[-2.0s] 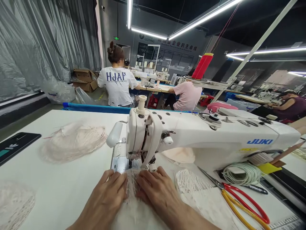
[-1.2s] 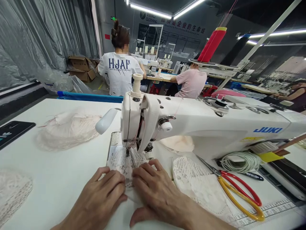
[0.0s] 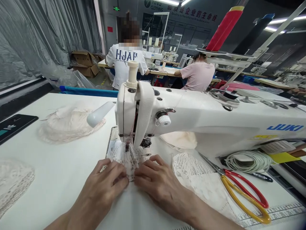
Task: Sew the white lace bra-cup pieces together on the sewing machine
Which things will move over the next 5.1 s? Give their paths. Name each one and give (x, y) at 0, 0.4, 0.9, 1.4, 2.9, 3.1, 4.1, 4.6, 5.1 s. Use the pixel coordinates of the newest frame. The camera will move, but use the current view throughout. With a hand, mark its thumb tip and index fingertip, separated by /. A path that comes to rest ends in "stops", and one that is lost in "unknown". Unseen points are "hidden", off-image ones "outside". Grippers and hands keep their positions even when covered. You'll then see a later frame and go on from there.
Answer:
white lace bra-cup piece: (131, 164) (130, 163) (129, 161) (129, 160) (123, 144) (121, 143) (88, 187) (91, 203) (94, 197)
left hand: (123, 173)/(129, 182) (122, 179)/(132, 179) (124, 180)/(128, 180) (125, 182)/(132, 177) (124, 162)/(129, 162) (123, 160)/(128, 163) (95, 219)/outside (116, 170)/(129, 160) (113, 160)/(119, 156)
right hand: (139, 178)/(140, 186) (139, 181)/(142, 189) (137, 181)/(133, 182) (134, 189)/(137, 185) (125, 189)/(131, 165) (124, 188)/(129, 163) (129, 189)/(130, 194) (132, 192)/(128, 194) (130, 180)/(128, 184)

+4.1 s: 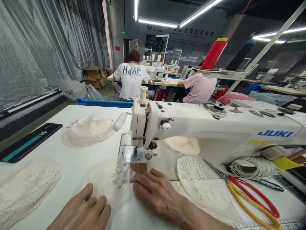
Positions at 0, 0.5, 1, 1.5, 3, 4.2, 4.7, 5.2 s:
white lace bra-cup piece: (107, 182) (110, 196) (110, 193) (114, 191) (109, 150) (107, 149) (103, 152) hidden
left hand: (115, 206)/(101, 222) (128, 170)/(138, 162) (124, 162)/(129, 159) (124, 160)/(130, 159) unknown
right hand: (140, 186)/(140, 193) (142, 188)/(139, 191) (140, 179)/(138, 183) (139, 176)/(136, 179) (134, 180)/(136, 166) (136, 176)/(136, 166) (107, 185)/(104, 172) unknown

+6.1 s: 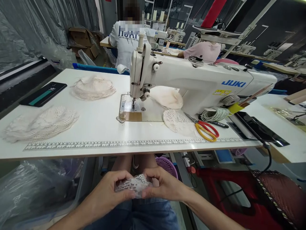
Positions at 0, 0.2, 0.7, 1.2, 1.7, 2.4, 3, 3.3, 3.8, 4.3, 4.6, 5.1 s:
white lace bra-cup piece: (135, 185) (133, 183) (132, 181) (132, 179) (137, 179) (140, 180) (134, 178) (134, 177) (134, 175) (134, 180) (127, 173) (113, 120)
left hand: (135, 192)/(134, 190) (136, 190)/(135, 188) (136, 184)/(134, 188) (133, 179)/(134, 187) (140, 177)/(140, 184) (137, 174)/(135, 183) (137, 180)/(136, 181) (139, 175)/(140, 178) (132, 170)/(132, 178) (136, 172)/(134, 181) (130, 169)/(130, 169) (131, 106)/(128, 110)
right hand: (140, 198)/(147, 191) (138, 187)/(141, 186) (137, 186)/(146, 182) (135, 181)/(139, 181) (135, 180)/(145, 180) (143, 194)/(151, 189) (139, 177)/(146, 178) (138, 177)/(147, 178) (135, 183)/(144, 183) (136, 185)/(140, 180) (132, 168)/(139, 169) (137, 111)/(142, 116)

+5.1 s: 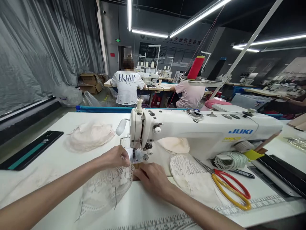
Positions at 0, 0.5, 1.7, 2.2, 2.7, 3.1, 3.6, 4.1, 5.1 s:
white lace bra-cup piece: (106, 188) (115, 179) (115, 179) (119, 171) (117, 157) (117, 155) (117, 152) (113, 150) outside
left hand: (129, 162)/(127, 167) (135, 161)/(133, 162) (132, 157)/(130, 158) (130, 159)/(133, 165) (129, 158)/(131, 162) (133, 161)/(137, 164) (132, 161)/(137, 165) (130, 154)/(133, 160) outside
right hand: (137, 168)/(143, 176) (143, 164)/(137, 159) (142, 173)/(137, 173) (142, 173)/(135, 171) (137, 176)/(134, 165) (140, 175)/(135, 167) (139, 176)/(136, 168) (138, 176)/(135, 164) unknown

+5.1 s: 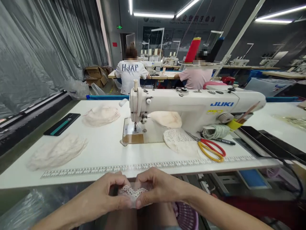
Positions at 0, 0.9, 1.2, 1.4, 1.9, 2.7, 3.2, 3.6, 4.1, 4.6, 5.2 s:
white lace bra-cup piece: (131, 194) outside outside (127, 228) (127, 205) (142, 140) (142, 134) (142, 132) (140, 129) (140, 128) (138, 125)
left hand: (132, 200)/(126, 201) outside outside outside (119, 207)/(112, 205) (136, 137)/(137, 143) (134, 131)/(138, 132) (133, 130)/(138, 129) (133, 128)/(137, 132) (133, 130)/(136, 134) (129, 127)/(136, 126)
right hand: (136, 213)/(139, 200) outside outside outside (146, 226)/(143, 210) (141, 139)/(145, 139) (144, 130)/(145, 132) (146, 127)/(145, 130) (137, 141)/(137, 135) (138, 143)/(139, 136) (138, 138)/(139, 130)

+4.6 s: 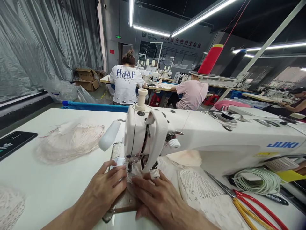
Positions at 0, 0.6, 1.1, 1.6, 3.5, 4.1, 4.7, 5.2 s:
white lace bra-cup piece: (137, 172) (134, 164) outside hidden hidden hidden hidden hidden
left hand: (123, 180)/(129, 184) (116, 172)/(129, 169) unknown
right hand: (133, 218)/(134, 189) (133, 192)/(135, 173) unknown

